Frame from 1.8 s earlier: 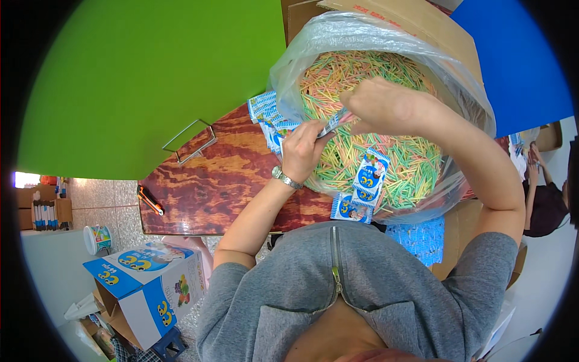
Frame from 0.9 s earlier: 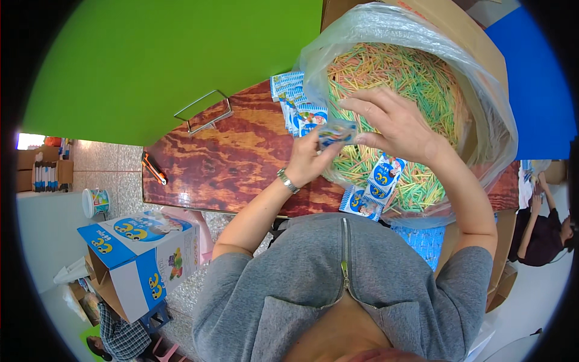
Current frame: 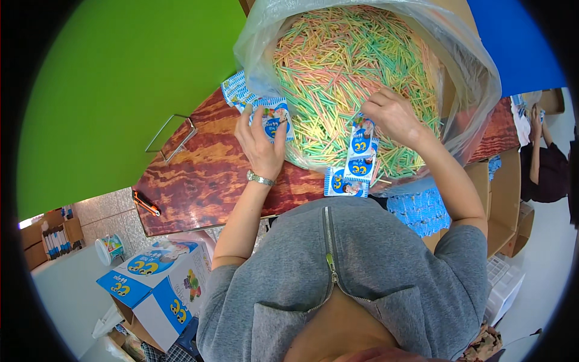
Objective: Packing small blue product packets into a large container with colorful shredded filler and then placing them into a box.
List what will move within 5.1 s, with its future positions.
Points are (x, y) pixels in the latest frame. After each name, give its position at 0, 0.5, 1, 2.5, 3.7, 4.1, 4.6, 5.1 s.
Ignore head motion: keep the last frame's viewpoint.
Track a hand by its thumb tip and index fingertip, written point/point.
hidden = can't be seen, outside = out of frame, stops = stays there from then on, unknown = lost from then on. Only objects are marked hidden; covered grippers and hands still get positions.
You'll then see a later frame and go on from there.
small blue and white candy packet: (362, 136) (346, 133) (326, 118) (305, 112) (319, 65) (303, 84) (303, 94) (312, 96)
bunch of pastel candy sticks: hidden hidden hidden hidden (347, 104) (348, 77) (329, 77) (331, 80)
left hand: (282, 124)/(260, 107) (344, 134)/(340, 130) (322, 120)/(317, 126) (309, 122)/(297, 129) (317, 70)/(329, 71) (306, 94)/(303, 98) (305, 102)/(293, 104) (309, 106)/(302, 100)
right hand: (374, 117)/(370, 113) (357, 113)/(356, 107) (364, 101)/(358, 83) (299, 43)/(288, 37) (327, 90)/(327, 98) (336, 80)/(342, 90) (336, 87)/(350, 82) (342, 91)/(352, 78)

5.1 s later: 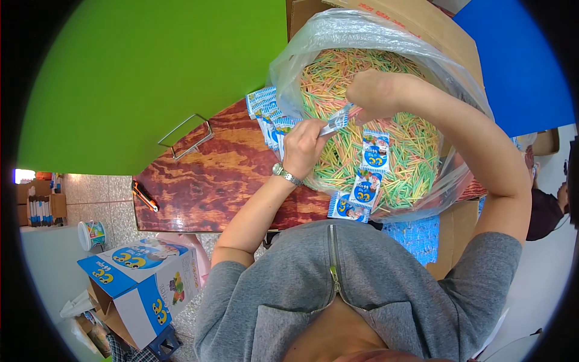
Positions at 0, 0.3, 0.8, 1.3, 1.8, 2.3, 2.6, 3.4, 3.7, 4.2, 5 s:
small blue and white candy packet: (334, 123) (332, 122) (337, 128) (347, 118) (304, 148) (291, 136) (293, 137) (287, 135) stops
small blue and white candy packet: (375, 151) (375, 151) (375, 151) (375, 151) (375, 151) (377, 150) (381, 138) (330, 144) (323, 142) (320, 141) (324, 135)
left hand: (329, 132)/(324, 126) (334, 132)/(327, 125) (340, 131)/(334, 122) (324, 128)/(324, 125) (300, 161)/(291, 147) (306, 158)/(308, 150) (326, 155)/(326, 144) (331, 153)/(320, 157) (324, 154)/(318, 156) (319, 153)/(318, 149) (325, 144)/(323, 143)
right hand: (362, 123)/(371, 113) (362, 119)/(363, 99) (355, 129)/(343, 99) (371, 100)/(368, 79) (315, 144)/(312, 136) (381, 143)/(381, 128) (387, 129)/(385, 120) (332, 120)/(330, 115) (304, 74)/(305, 72) (296, 84)/(302, 72) (328, 71)/(327, 73)

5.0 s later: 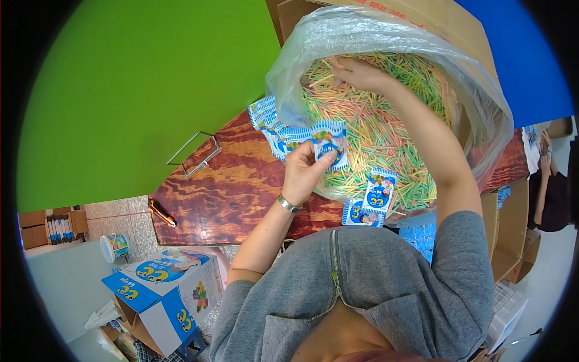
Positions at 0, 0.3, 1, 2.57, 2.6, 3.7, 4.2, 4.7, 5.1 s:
small blue and white candy packet: (329, 146) (334, 107) (353, 100) (342, 129) (341, 130) (330, 133) (342, 139) (350, 134) (346, 138)
bunch of pastel candy sticks: (326, 76) (371, 94) (368, 130) (376, 111) (374, 111) (359, 123) hidden hidden hidden
left hand: (333, 153)/(331, 151) (334, 111)/(337, 104) (351, 99)/(357, 96) (342, 136)/(329, 137) (341, 136)/(327, 136) (328, 138)/(320, 136) (341, 142)/(334, 137) (346, 146)/(338, 138) (347, 149)/(338, 138)
right hand: (331, 71)/(331, 72) (361, 88)/(360, 97) (355, 118)/(354, 119) (374, 122)/(380, 118) (372, 124)/(379, 117) (368, 135)/(372, 121) (376, 141)/(370, 117) (373, 78)/(349, 66) (347, 116)/(332, 94)

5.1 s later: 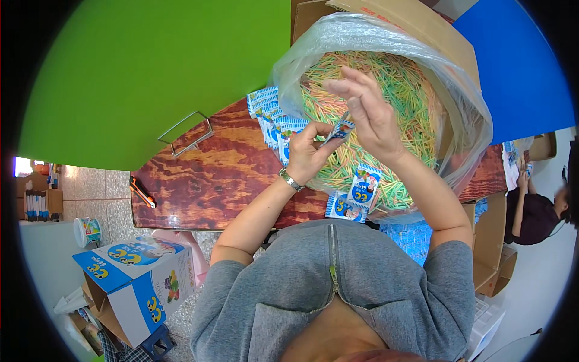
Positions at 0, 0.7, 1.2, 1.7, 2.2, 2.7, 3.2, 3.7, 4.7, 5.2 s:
small blue and white candy packet: (338, 130) (295, 151) (295, 143) (300, 143) stops
small blue and white candy packet: (364, 186) (364, 186) (364, 179) (367, 163) (351, 162) (338, 156) (338, 153) (345, 86) (350, 97) (310, 114)
bunch of pastel candy sticks: hidden hidden hidden hidden hidden hidden hidden (365, 122) (377, 76) (343, 112)
left hand: (338, 143)/(330, 131) (296, 159)/(284, 147) (293, 153)/(276, 136) (345, 168)/(342, 149) (346, 167)/(344, 167) (339, 165)/(326, 168) (336, 162)/(329, 162) (340, 84)/(344, 82) (341, 95)/(349, 91) (304, 112)/(310, 109)
right hand: (347, 103)/(336, 83) (309, 140)/(305, 121) (376, 168)/(371, 156) (378, 160)/(372, 149) (354, 151)/(356, 144) (334, 98)/(327, 91) (337, 90)/(337, 81) (360, 106)/(349, 116) (371, 82)/(355, 83) (349, 115)/(347, 111)

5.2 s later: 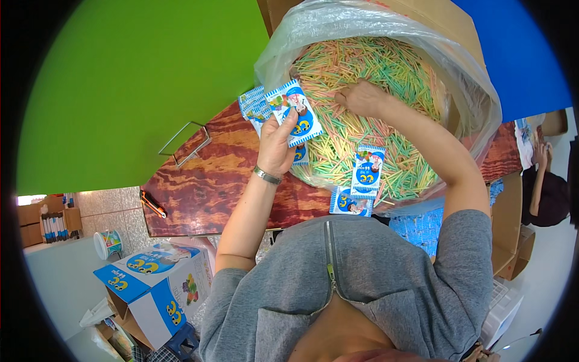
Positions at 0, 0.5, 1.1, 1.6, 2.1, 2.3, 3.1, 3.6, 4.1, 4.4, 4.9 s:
small blue and white candy packet: (294, 113) (316, 90) (337, 109) (332, 116) (335, 112) (332, 112) (324, 116) (326, 117) (296, 145) (293, 141) (292, 147)
stack of blue candy packets: (257, 109) (257, 109) (257, 109) (257, 109) (257, 109) (257, 109) (257, 109) (257, 109) (257, 109) (257, 109) (254, 122)
bunch of pastel candy sticks: (340, 101) (347, 90) (365, 70) (366, 77) (383, 80) (362, 104) (352, 106) hidden hidden hidden hidden
left hand: (292, 110)/(298, 105) (315, 88)/(324, 84) (336, 101)/(343, 92) (335, 120)/(336, 104) (337, 127)/(325, 124) (332, 121)/(317, 120) (315, 125)/(312, 120) (334, 130)/(323, 114) (298, 161)/(288, 144) (299, 157)/(286, 138) (299, 155)/(263, 134)
right hand: (346, 103)/(344, 100) (349, 101)/(346, 102) (353, 77)/(343, 83) (360, 86)/(349, 85) (372, 90)/(372, 100) (362, 112)/(369, 109) (361, 117)/(375, 113) (353, 112)/(346, 85) (304, 135)/(305, 128) (303, 128)/(299, 110) (265, 125)/(252, 117)

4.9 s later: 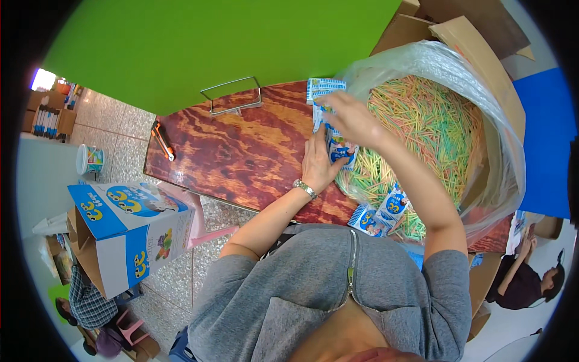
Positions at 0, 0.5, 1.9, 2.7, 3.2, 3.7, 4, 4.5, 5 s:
stack of blue candy packets: (327, 110) (338, 116) (308, 142) (292, 145) (294, 150) (285, 154) (403, 224) (413, 318) (361, 288)
left hand: (343, 160)/(321, 124) (346, 161)/(324, 125) (318, 170)/(291, 115) (305, 165)/(265, 124) (308, 173)/(264, 129) (281, 165)/(262, 124) (361, 212)/(408, 170) (422, 303)/(462, 302) (413, 277)/(439, 266)
right hand: (332, 118)/(325, 104) (340, 88)/(338, 78) (323, 164)/(306, 119) (299, 111)/(287, 112) (302, 124)/(290, 126) (282, 186)/(277, 126) (366, 231)/(423, 215) (399, 312)/(416, 309) (356, 284)/(365, 281)

